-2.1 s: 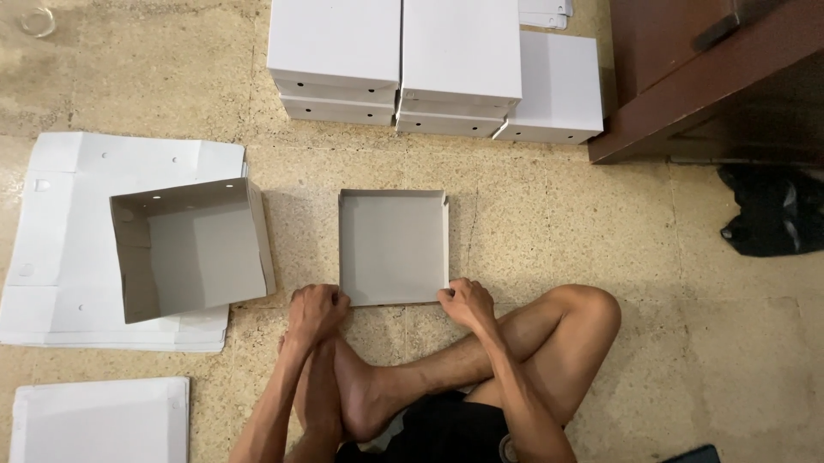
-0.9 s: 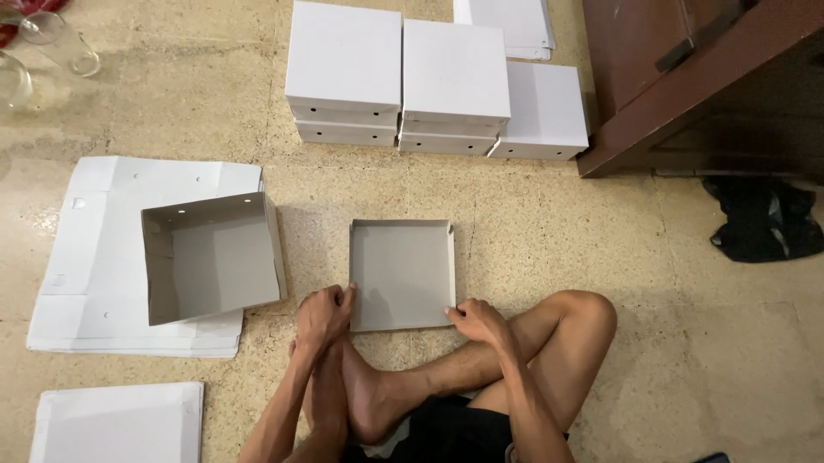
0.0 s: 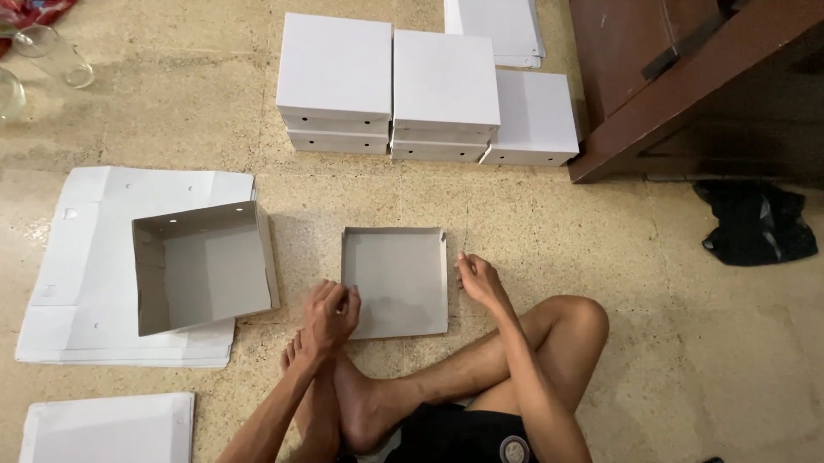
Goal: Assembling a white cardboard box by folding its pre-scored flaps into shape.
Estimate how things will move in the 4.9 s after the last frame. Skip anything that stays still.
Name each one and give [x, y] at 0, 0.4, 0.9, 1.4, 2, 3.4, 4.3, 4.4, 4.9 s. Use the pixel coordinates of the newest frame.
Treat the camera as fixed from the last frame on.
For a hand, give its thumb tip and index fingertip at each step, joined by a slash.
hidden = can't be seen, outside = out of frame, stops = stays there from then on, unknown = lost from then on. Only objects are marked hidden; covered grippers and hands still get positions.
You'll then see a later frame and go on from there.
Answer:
left hand: [353, 285]/[345, 308] [423, 244]/[421, 244] [441, 240]/[435, 241] [431, 247]/[435, 242] [430, 250]/[435, 244] [432, 255]/[437, 250] [417, 265]/[425, 260] [416, 273]/[425, 268] [425, 295]/[430, 289]
right hand: [459, 257]/[457, 273] [449, 239]/[447, 247] [449, 239]/[442, 248] [446, 242]/[442, 249] [442, 245]/[439, 251] [441, 243]/[439, 252] [433, 249]/[439, 256] stops

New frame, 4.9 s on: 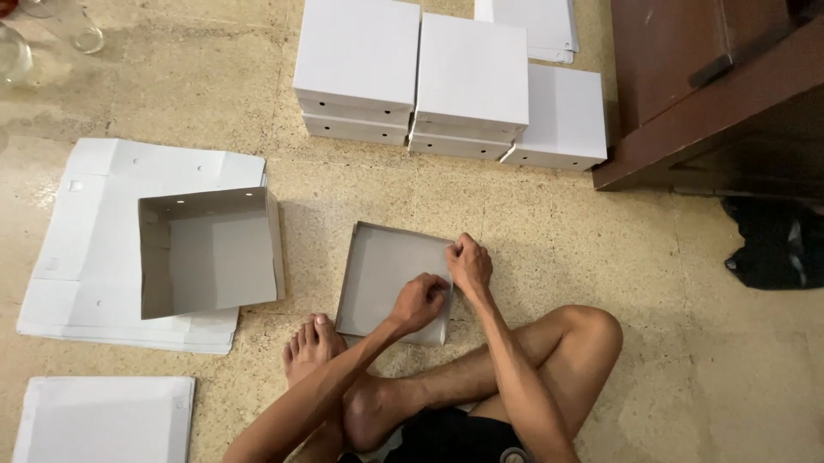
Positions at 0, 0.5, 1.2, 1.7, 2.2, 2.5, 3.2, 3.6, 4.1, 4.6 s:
shallow cardboard box lid: [398, 283] [407, 267] [395, 257] [392, 261] [401, 263] [405, 275] stops
left hand: [440, 295]/[445, 289] [418, 330]/[422, 303] [338, 304]/[308, 278] [346, 298]/[340, 301] [355, 301]/[346, 305] [355, 320]/[344, 324] [350, 325]/[345, 330] [350, 324]/[346, 329] [349, 322]/[345, 328] [351, 316]/[346, 324]
right hand: [453, 248]/[459, 256] [471, 278]/[486, 262] [459, 300]/[463, 286] [464, 248]/[464, 245] [463, 299]/[464, 304] [460, 318]/[466, 328] [458, 322]/[469, 342] stops

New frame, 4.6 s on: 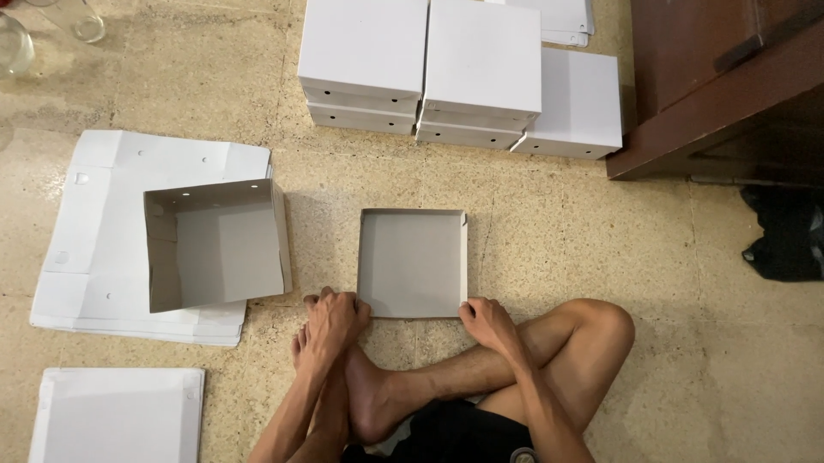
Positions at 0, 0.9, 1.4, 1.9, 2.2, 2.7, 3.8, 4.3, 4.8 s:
shallow cardboard box lid: [412, 264] [412, 260] [411, 259] [411, 259] [410, 260] [413, 256] [416, 255] [405, 252] [398, 247]
left hand: [357, 307]/[352, 316] [361, 307]/[351, 315] [358, 305]/[348, 313] [358, 305]/[347, 313] [357, 305]/[347, 315] [357, 301]/[351, 314] [359, 326]/[333, 314] [448, 318]/[449, 313] [442, 304]/[443, 303]
right hand: [464, 307]/[475, 327] [463, 304]/[473, 324] [463, 303]/[472, 323] [463, 303]/[473, 322] [463, 301]/[472, 322] [465, 302]/[472, 322] [465, 299]/[471, 308] [459, 295]/[461, 309] [452, 295]/[451, 308]

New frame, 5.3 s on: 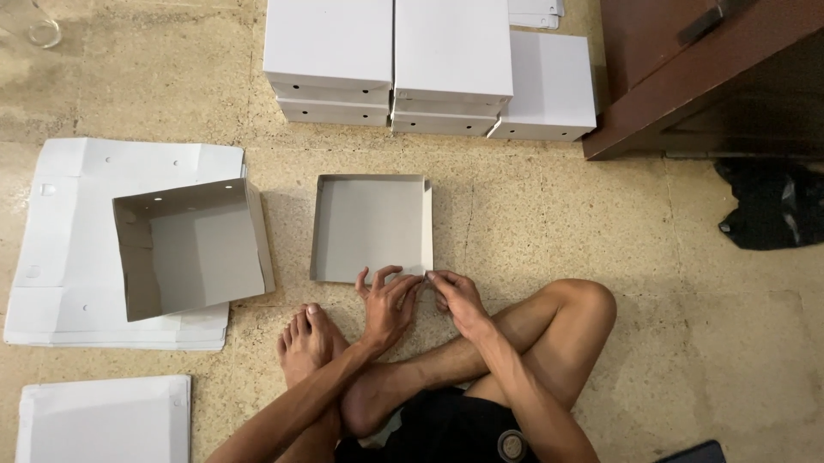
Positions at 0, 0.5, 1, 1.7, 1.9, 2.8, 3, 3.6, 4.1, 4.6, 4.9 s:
shallow cardboard box lid: [371, 229] [369, 228] [368, 231] [371, 236] [370, 236] [371, 240] [370, 240] [372, 241] [392, 251] stops
left hand: [415, 284]/[422, 280] [413, 281]/[420, 276] [414, 284]/[422, 279] [414, 290]/[425, 280] [413, 290]/[425, 279] [418, 293]/[421, 288] [418, 293]/[421, 288] [417, 299]/[421, 290] [353, 283]/[337, 277] [346, 305]/[339, 312] [344, 302]/[339, 309]
right hand: [429, 276]/[425, 280] [427, 276]/[422, 279] [427, 275]/[423, 282] [428, 278]/[425, 287] [427, 279]/[424, 289] [426, 289]/[426, 296] [426, 288]/[425, 296] [426, 288]/[429, 301] [444, 298]/[451, 314] [450, 294]/[460, 311] [449, 296]/[462, 311]

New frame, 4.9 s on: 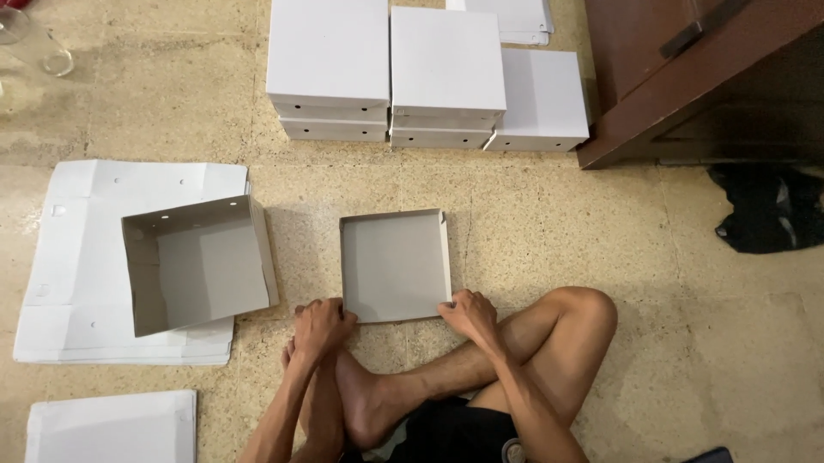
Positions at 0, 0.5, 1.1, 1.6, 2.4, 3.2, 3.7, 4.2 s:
left hand: [343, 316]/[338, 323] [341, 317]/[336, 329] [341, 313]/[340, 321] [344, 314]/[338, 327] [347, 317]/[342, 325] [357, 309]/[336, 311] [343, 283]/[335, 268] [425, 221]/[430, 214]
right hand: [447, 307]/[460, 322] [442, 306]/[455, 318] [442, 308]/[453, 317] [445, 309]/[460, 324] [448, 309]/[463, 323] [438, 302]/[458, 321] [453, 263]/[459, 267] [441, 225]/[442, 222]

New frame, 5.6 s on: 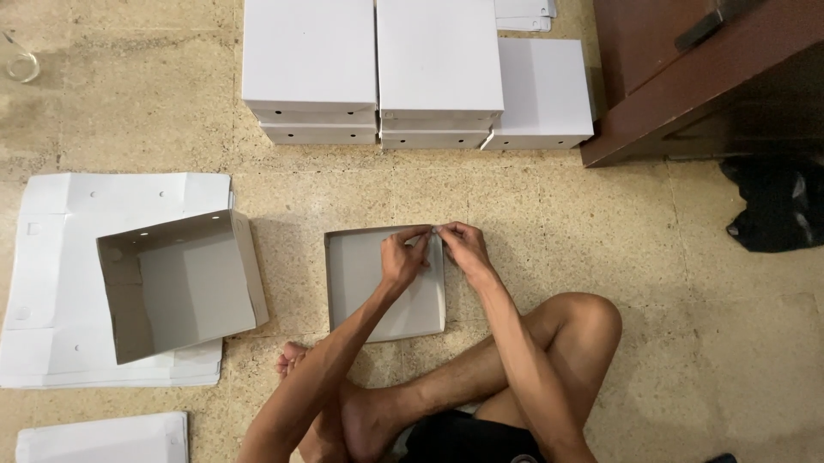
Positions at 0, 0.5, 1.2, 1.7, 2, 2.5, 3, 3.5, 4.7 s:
left hand: [429, 239]/[434, 234] [429, 244]/[432, 238] [428, 245]/[435, 236] [429, 245]/[434, 235] [429, 246]/[434, 235] [429, 244]/[435, 235] [428, 244]/[436, 232] [427, 246]/[435, 232] [414, 249]/[419, 240]

